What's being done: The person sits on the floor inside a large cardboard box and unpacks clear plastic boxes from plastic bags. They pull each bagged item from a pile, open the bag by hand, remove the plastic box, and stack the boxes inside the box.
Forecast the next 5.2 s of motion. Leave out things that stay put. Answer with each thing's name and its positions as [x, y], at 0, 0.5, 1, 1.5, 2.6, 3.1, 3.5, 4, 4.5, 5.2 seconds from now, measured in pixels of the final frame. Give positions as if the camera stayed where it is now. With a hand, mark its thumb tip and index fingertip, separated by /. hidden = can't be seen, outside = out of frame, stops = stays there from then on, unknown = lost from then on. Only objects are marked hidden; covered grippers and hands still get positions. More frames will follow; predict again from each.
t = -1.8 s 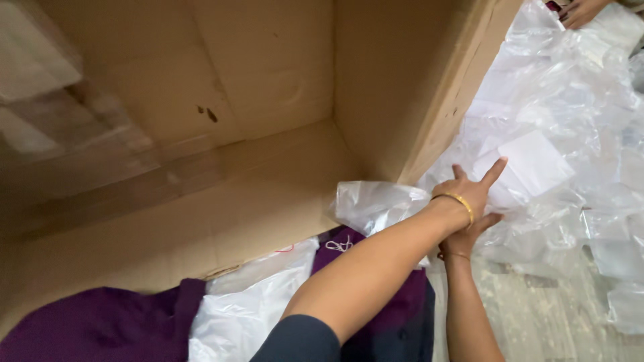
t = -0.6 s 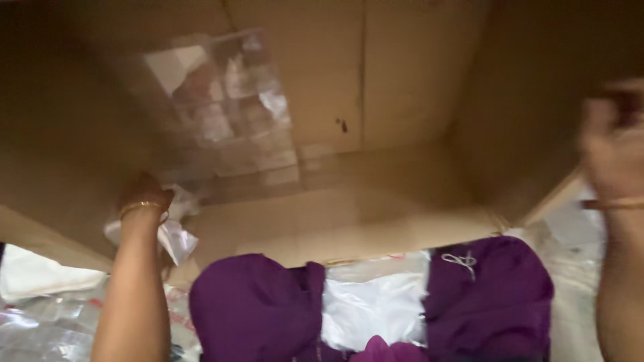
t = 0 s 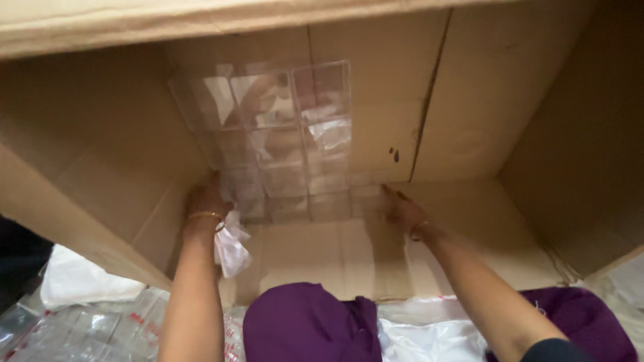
bunch of thin plastic bags: [227, 244] [221, 272] [302, 243] [249, 197] [253, 234] [288, 266] [319, 272] outside [371, 344] [372, 354]
clear plastic box: hidden hidden hidden [342, 78] [436, 226] [425, 277] [429, 309] stops
clear plastic box: hidden hidden hidden [221, 113] [328, 242] [413, 244] [408, 256] [421, 281] stops
clear plastic box: [241, 199] [268, 208] [380, 208] [386, 213] stops
clear plastic box: [368, 196] [388, 205] [384, 182] stops
left hand: [230, 202]/[217, 171] [263, 214]/[248, 179] [364, 207]/[355, 182] [244, 153]/[208, 134] [305, 233]/[303, 207] [342, 224]/[335, 191] [378, 278]/[371, 240] outside [365, 235]/[376, 240] [380, 269]/[385, 257]
right hand: [386, 213]/[384, 187] [408, 192]/[405, 172] [433, 171]/[434, 148] [336, 112]/[358, 52] [431, 224]/[442, 198] [414, 260]/[416, 228] [434, 252]/[432, 217] [431, 234]/[439, 203] [434, 237]/[422, 220] [410, 282]/[408, 278]

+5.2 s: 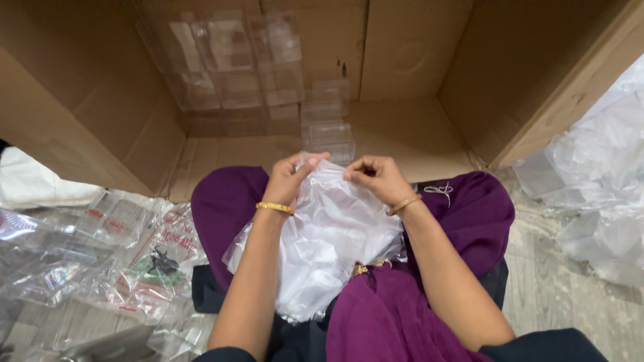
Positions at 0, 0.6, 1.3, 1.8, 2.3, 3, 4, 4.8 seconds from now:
bunch of thin plastic bags: [312, 236] [324, 239] [325, 246] [329, 211] [336, 224] [347, 201] [356, 200] [376, 204]
clear plastic box: [330, 144] [330, 144] [330, 144] [330, 144] [330, 163] [379, 146] [631, 251] [614, 241]
single thin plastic bag: [332, 196] [335, 194] [341, 206] [338, 176] [333, 190] [375, 153] [631, 246] [612, 238]
left hand: [319, 163]/[326, 156] [325, 163]/[330, 165] [313, 154]/[314, 171] [303, 150]/[296, 148] [302, 169]/[297, 156] [341, 101]/[343, 87] [346, 144]/[350, 137] [374, 145]/[379, 143]
right hand: [347, 177]/[347, 176] [349, 168]/[345, 165] [379, 172]/[372, 185] [373, 149]/[364, 140] [366, 168]/[358, 148] [388, 114]/[361, 115] [609, 248]/[592, 243] [486, 139]/[494, 122]

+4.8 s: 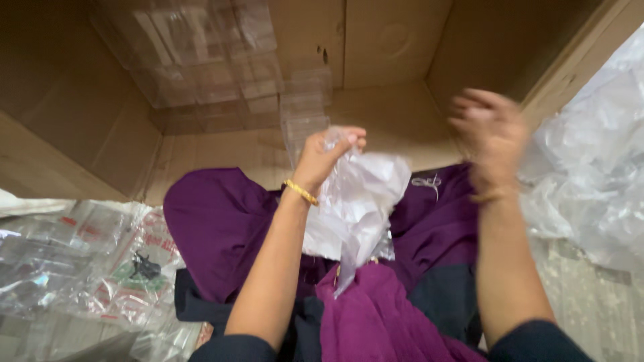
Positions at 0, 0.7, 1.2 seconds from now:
bunch of thin plastic bags: [360, 199] [349, 208] [338, 220]
left hand: [356, 138]/[361, 135] [338, 147]/[343, 146] [310, 155]/[319, 172]
right hand: [473, 127]/[481, 109] [360, 157]/[358, 152] [362, 158]/[359, 171]

